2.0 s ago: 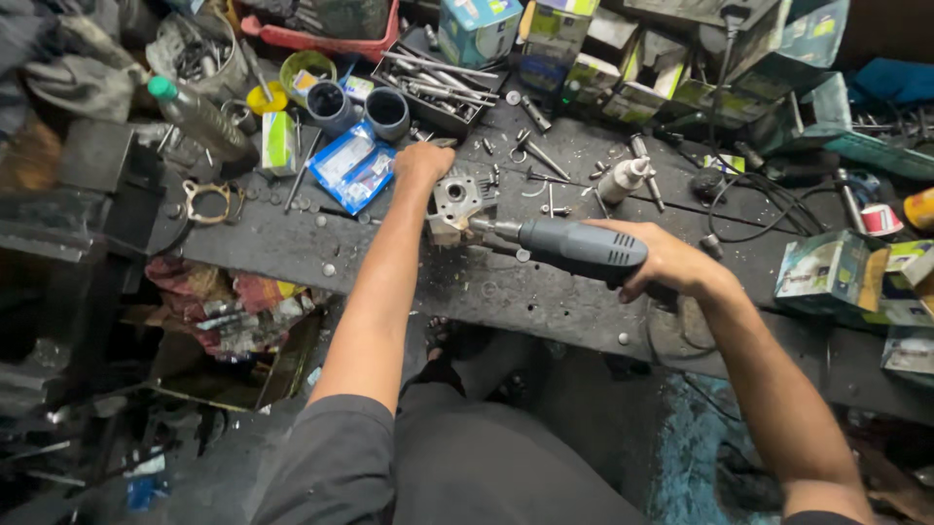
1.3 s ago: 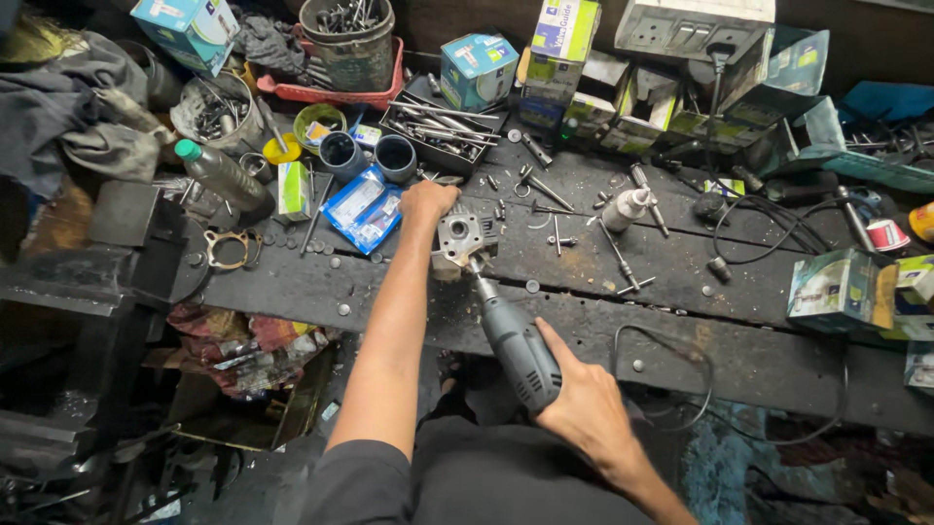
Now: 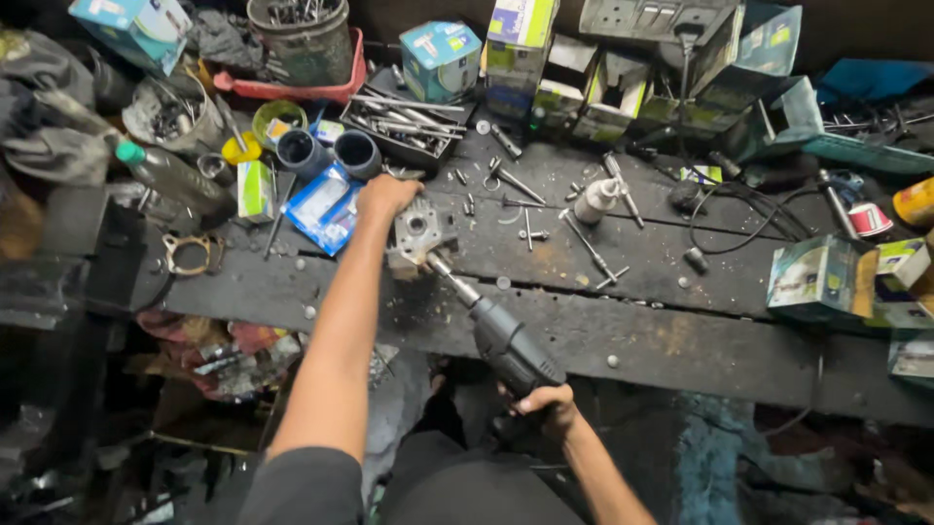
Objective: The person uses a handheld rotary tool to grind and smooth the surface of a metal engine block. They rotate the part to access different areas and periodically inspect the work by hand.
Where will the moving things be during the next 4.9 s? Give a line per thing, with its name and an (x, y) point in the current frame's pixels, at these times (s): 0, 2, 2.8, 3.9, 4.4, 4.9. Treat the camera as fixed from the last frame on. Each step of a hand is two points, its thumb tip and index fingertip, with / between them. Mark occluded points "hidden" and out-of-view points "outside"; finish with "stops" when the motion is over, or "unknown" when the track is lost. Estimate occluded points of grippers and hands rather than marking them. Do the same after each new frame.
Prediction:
grey corded electric drill: (505, 338) (497, 311) (536, 353) (588, 342) (461, 300) (433, 286)
finned metal engine cylinder head: (419, 233) (428, 220) (417, 234) (432, 260) (434, 294) (417, 294)
left hand: (420, 183)/(395, 184) (410, 174)/(392, 179) (421, 187)/(392, 194) (404, 193)/(406, 200) (389, 302)/(392, 294) (379, 308)/(387, 290)
right hand: (531, 403)/(504, 376) (515, 371)/(524, 293) (557, 429)/(547, 370) (624, 411)/(595, 381) (487, 346)/(483, 270) (461, 336)/(457, 263)

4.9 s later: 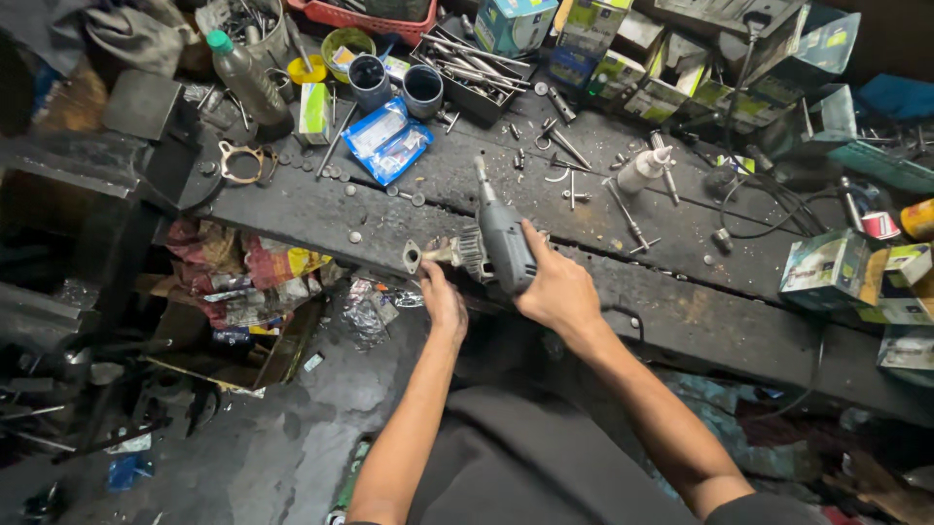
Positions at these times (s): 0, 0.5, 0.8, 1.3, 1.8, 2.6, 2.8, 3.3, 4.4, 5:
grey corded electric drill: (504, 241) (646, 327) (613, 341) (595, 244) (601, 316) (656, 376) (650, 367) (587, 299) (541, 272) (553, 270)
finned metal engine cylinder head: (470, 252) (496, 241) (504, 244) (511, 235) (514, 244) (455, 227) (435, 210) (455, 196) stops
T-shaped metal chuck key: (574, 193) (574, 193) (574, 193) (574, 193) (574, 193) (574, 193) (574, 193) (574, 193) (617, 227) (588, 228)
left hand: (427, 262)/(434, 247) (467, 226)/(468, 209) (500, 238)/(498, 226) (502, 242)/(505, 234) (500, 240)/(505, 231) (378, 214)/(395, 208) (361, 222)/(373, 211) (577, 287)/(571, 280) (549, 236)/(544, 246) (544, 244)/(540, 222)
right hand: (523, 292)/(530, 223) (667, 399)/(652, 353) (650, 402)/(624, 331) (662, 270)/(600, 221) (643, 360)/(610, 284) (651, 443)/(678, 364) (641, 431)/(676, 355) (619, 359)/(600, 298) (623, 224)/(617, 225) (579, 241)/(578, 230)

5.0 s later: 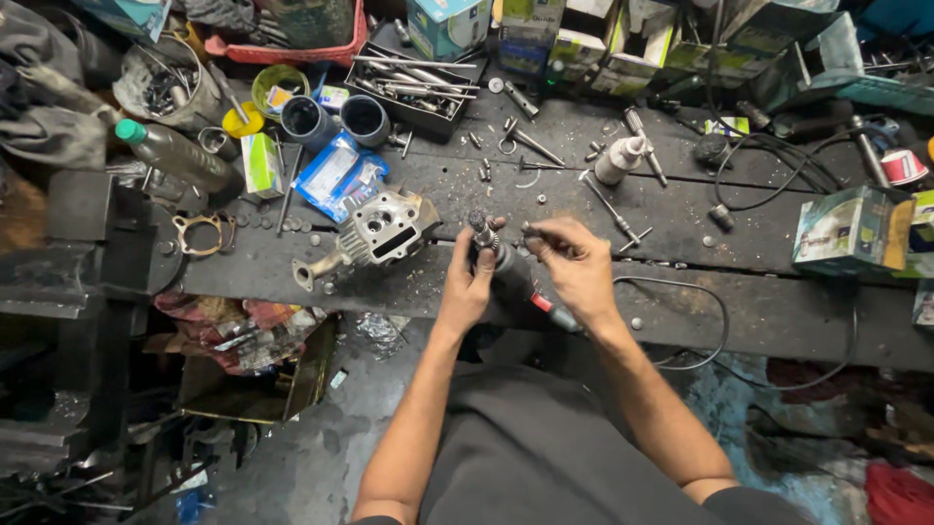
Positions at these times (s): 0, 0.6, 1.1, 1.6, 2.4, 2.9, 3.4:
T-shaped metal chuck key: (534, 233) (514, 233) (517, 241) (501, 251) hidden hidden hidden
left hand: (495, 251)/(488, 227) (500, 254)/(486, 226) (531, 279)/(494, 233) (517, 259)/(483, 232) (466, 282)/(426, 266) (410, 314)/(375, 319) (394, 316)/(361, 322)
right hand: (530, 246)/(528, 232) (505, 236)/(519, 239) (503, 249)/(510, 250) (513, 209)/(515, 190) (217, 247)/(215, 240) (213, 307)/(218, 303) (206, 280)/(216, 278)

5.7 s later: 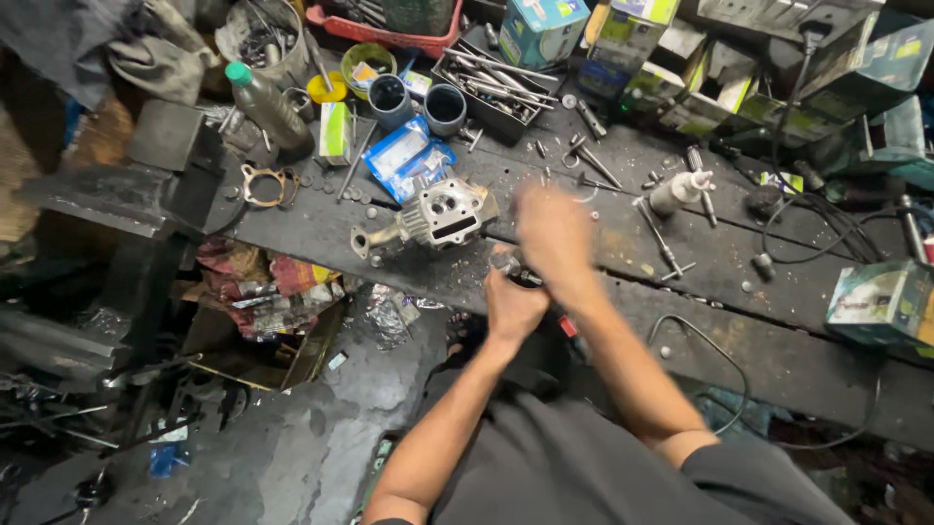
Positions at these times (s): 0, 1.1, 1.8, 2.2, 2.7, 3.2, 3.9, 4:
grey corded electric drill: (543, 303) (535, 310) (537, 307) (540, 314) (534, 322) (586, 329) (635, 313) (657, 323)
T-shaped metal chuck key: hidden (546, 290) (551, 290) (547, 299) (619, 279) (669, 164) stops
left hand: (548, 277)/(527, 267) (547, 285)/(523, 267) (551, 289)/(532, 270) (554, 295)/(532, 265) (558, 287)/(555, 274) (602, 266)/(619, 248) (587, 268)/(593, 252) (519, 250)/(511, 234)
right hand: (528, 195)/(527, 204) (646, 217)/(605, 191) (592, 185)/(580, 207) (546, 269)/(554, 276) (608, 285)/(617, 264) (627, 426)/(608, 371) (642, 383)/(626, 339) (658, 387)/(634, 356)

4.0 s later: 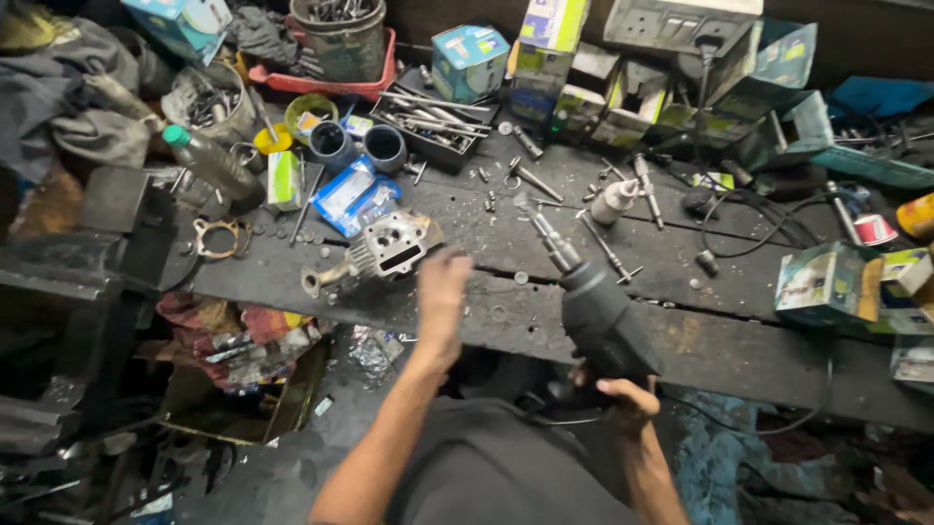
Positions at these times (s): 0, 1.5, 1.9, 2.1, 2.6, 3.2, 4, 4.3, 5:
grey corded electric drill: (604, 324) (557, 367) (510, 345) (509, 341) (532, 352) (505, 336) (503, 258) (579, 348) (538, 333)
finned metal engine cylinder head: (391, 245) (429, 260) stops
left hand: (461, 268)/(455, 254) (430, 211)/(418, 213) (432, 208)/(416, 212) (431, 209)/(413, 213) (428, 208)/(417, 211) (432, 206)/(410, 219) (432, 206)/(409, 214) (426, 205)/(403, 211) (415, 210)/(397, 220)
right hand: (611, 386)/(588, 359) (578, 432)/(584, 370) (525, 405)/(537, 338) (528, 400)/(536, 329) (549, 413)/(560, 346) (523, 396)/(529, 318) (546, 288)/(520, 237) (606, 404)/(602, 333) (562, 380)/(555, 344)

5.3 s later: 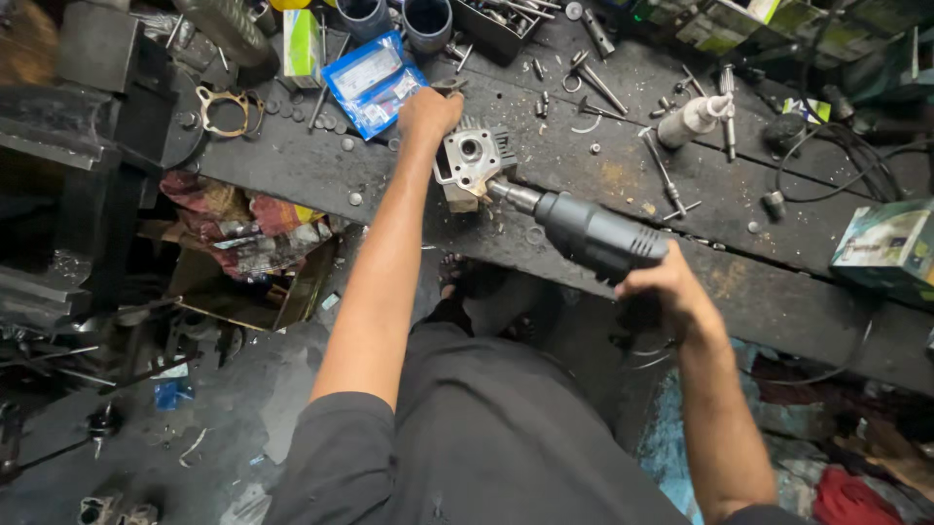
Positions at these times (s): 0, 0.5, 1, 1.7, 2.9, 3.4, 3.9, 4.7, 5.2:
grey corded electric drill: (595, 236) (552, 272) (647, 290) (506, 210) (546, 194) (471, 174) (611, 268) (582, 262) (534, 181)
finned metal engine cylinder head: (471, 160) (471, 157) (481, 184) (469, 220) (482, 225) (487, 228) (491, 219) (463, 177) (456, 173)
left hand: (459, 96)/(433, 106) (461, 93)/(430, 102) (459, 95)/(444, 92) (421, 224)/(410, 213) (355, 174)/(395, 179) (349, 188)/(390, 188) (371, 167)/(393, 182) (473, 110)/(461, 118) (469, 103)/(461, 116)
right hand: (633, 282)/(609, 254) (555, 333)/(575, 266) (656, 359)/(648, 311) (525, 259)/(524, 194) (598, 229)/(545, 158) (534, 181)/(500, 157) (635, 338)/(627, 254) (599, 326)/(604, 247) (604, 202)/(547, 151)

